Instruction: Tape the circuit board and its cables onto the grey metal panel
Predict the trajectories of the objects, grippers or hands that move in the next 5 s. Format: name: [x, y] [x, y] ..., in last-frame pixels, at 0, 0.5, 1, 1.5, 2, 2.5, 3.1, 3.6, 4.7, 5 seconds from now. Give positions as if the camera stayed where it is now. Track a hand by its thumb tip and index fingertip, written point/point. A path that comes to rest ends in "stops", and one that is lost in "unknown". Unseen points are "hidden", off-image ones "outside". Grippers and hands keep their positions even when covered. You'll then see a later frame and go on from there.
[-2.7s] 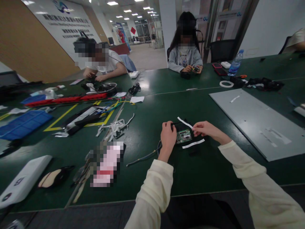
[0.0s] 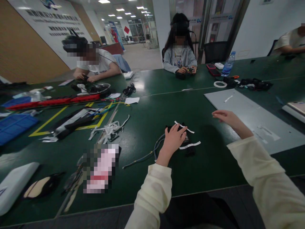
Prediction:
circuit board in black bracket with cables: [184, 138] [184, 138] [184, 138] [184, 138] [184, 138] [184, 138] [178, 139] [179, 140] [171, 130] [169, 125]
grey metal panel: [252, 118] [252, 118] [252, 118] [252, 118] [252, 118] [255, 122] [251, 119] [247, 119] [214, 128] [199, 132]
white tape strip: [229, 99] [223, 94] [218, 89] [165, 141] [172, 142] [156, 146] [156, 143] [157, 145] [139, 146] [135, 139]
left hand: [186, 133]/[187, 127] [185, 134]/[186, 127] [185, 133]/[186, 127] [183, 140]/[186, 128] [185, 134]/[184, 126] [177, 145]/[170, 126] [176, 147]/[171, 125] [177, 149]/[171, 124] [167, 142]/[159, 115] [165, 137]/[159, 108]

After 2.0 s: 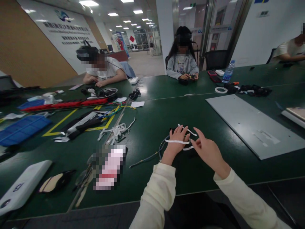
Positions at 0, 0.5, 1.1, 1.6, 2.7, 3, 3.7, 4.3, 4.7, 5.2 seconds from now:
circuit board in black bracket with cables: [187, 138] [187, 138] [183, 139] [184, 140] [181, 130] [181, 125] [198, 128] [194, 132] stops
grey metal panel: [252, 123] [255, 125] [251, 122] [248, 122] [216, 130] [202, 133] [191, 141] stops
white tape strip: [177, 141] [163, 144] [163, 142] [163, 144] [151, 141] [148, 134] [173, 133] [172, 136] stops
left hand: [188, 135]/[188, 128] [181, 145]/[175, 128] [181, 147]/[176, 126] [181, 149]/[176, 126] [172, 141]/[166, 116] [171, 136]/[166, 111] [190, 139]/[184, 117] [188, 144]/[181, 119] stops
right hand: [193, 141]/[194, 128] [233, 122]/[240, 119] [231, 124]/[237, 120] [228, 125]/[234, 120] [210, 147]/[206, 134] [209, 157]/[202, 141] [223, 138]/[217, 137] [215, 132]/[210, 127] [201, 121]/[197, 118] [200, 125]/[196, 122]

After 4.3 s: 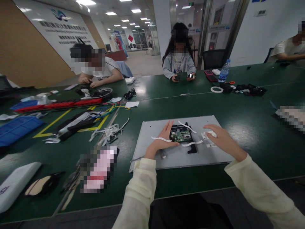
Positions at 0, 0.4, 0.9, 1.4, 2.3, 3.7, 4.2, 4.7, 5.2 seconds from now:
white tape strip: [162, 139] [160, 138] [161, 139] [171, 134] [175, 132] [178, 139] [168, 134] [171, 135] [176, 131]
left hand: [179, 145]/[173, 120] [179, 144]/[173, 121] [178, 144]/[174, 122] [183, 129]/[184, 124] [184, 129]/[186, 126] [189, 144]/[188, 147] [179, 133]/[178, 133] [180, 134]/[179, 135] [164, 145]/[164, 138]
right hand: [206, 133]/[202, 128] [193, 122]/[190, 119] [192, 126]/[188, 123] [192, 128]/[189, 124] [195, 130]/[193, 133] [199, 138]/[198, 141] [185, 142]/[179, 134] [186, 141]/[181, 140] [185, 137]/[181, 135]

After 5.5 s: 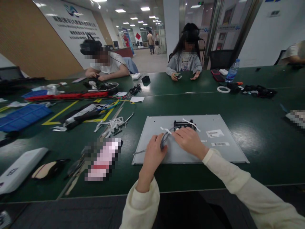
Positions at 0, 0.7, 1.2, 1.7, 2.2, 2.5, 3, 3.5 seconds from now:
grey metal panel: [187, 139] [187, 139] [187, 139] [187, 139] [187, 140] [188, 140] [217, 129] [242, 125]
white tape strip: [166, 130] [164, 130] [163, 131] [166, 140] [156, 130] stops
left hand: [165, 146]/[166, 135] [166, 144]/[170, 134] [167, 140]/[168, 131] [167, 138]/[166, 129] [161, 137]/[158, 127] [160, 138]/[158, 129] [162, 138]/[162, 133] [164, 142]/[166, 144]
right hand: [176, 137]/[173, 135] [173, 144]/[173, 145] [170, 168]/[167, 149] [174, 172]/[169, 154] [202, 165]/[195, 143] [203, 164]/[197, 142] [211, 142]/[215, 129] [222, 129]/[234, 124]

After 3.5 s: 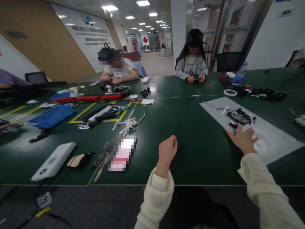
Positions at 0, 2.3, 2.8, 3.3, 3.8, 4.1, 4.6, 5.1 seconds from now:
circuit board in black bracket with cables: [239, 117] hidden [195, 129] [191, 134] stops
white tape strip: [206, 140] [206, 140] [206, 140] [206, 140] [244, 123] [206, 120] [167, 154] [175, 148]
left hand: [175, 140]/[176, 142] [177, 141]/[178, 143] [172, 137]/[174, 132] [176, 138]/[178, 133] [176, 139]/[179, 135] [177, 139]/[180, 136] [178, 140]/[182, 138] [189, 144]/[188, 129]

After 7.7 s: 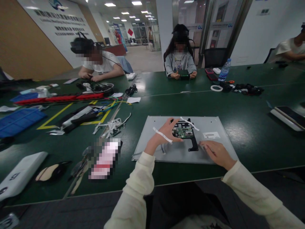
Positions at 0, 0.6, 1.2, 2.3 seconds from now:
white tape strip: [163, 135] [158, 142] [153, 157] [184, 136]
left hand: [182, 141]/[180, 119] [176, 141]/[172, 121] [164, 145]/[162, 134] [189, 128]/[190, 122]
right hand: [206, 148]/[200, 145] [203, 143]/[199, 135] [202, 143]/[200, 129] [199, 136]/[194, 129]

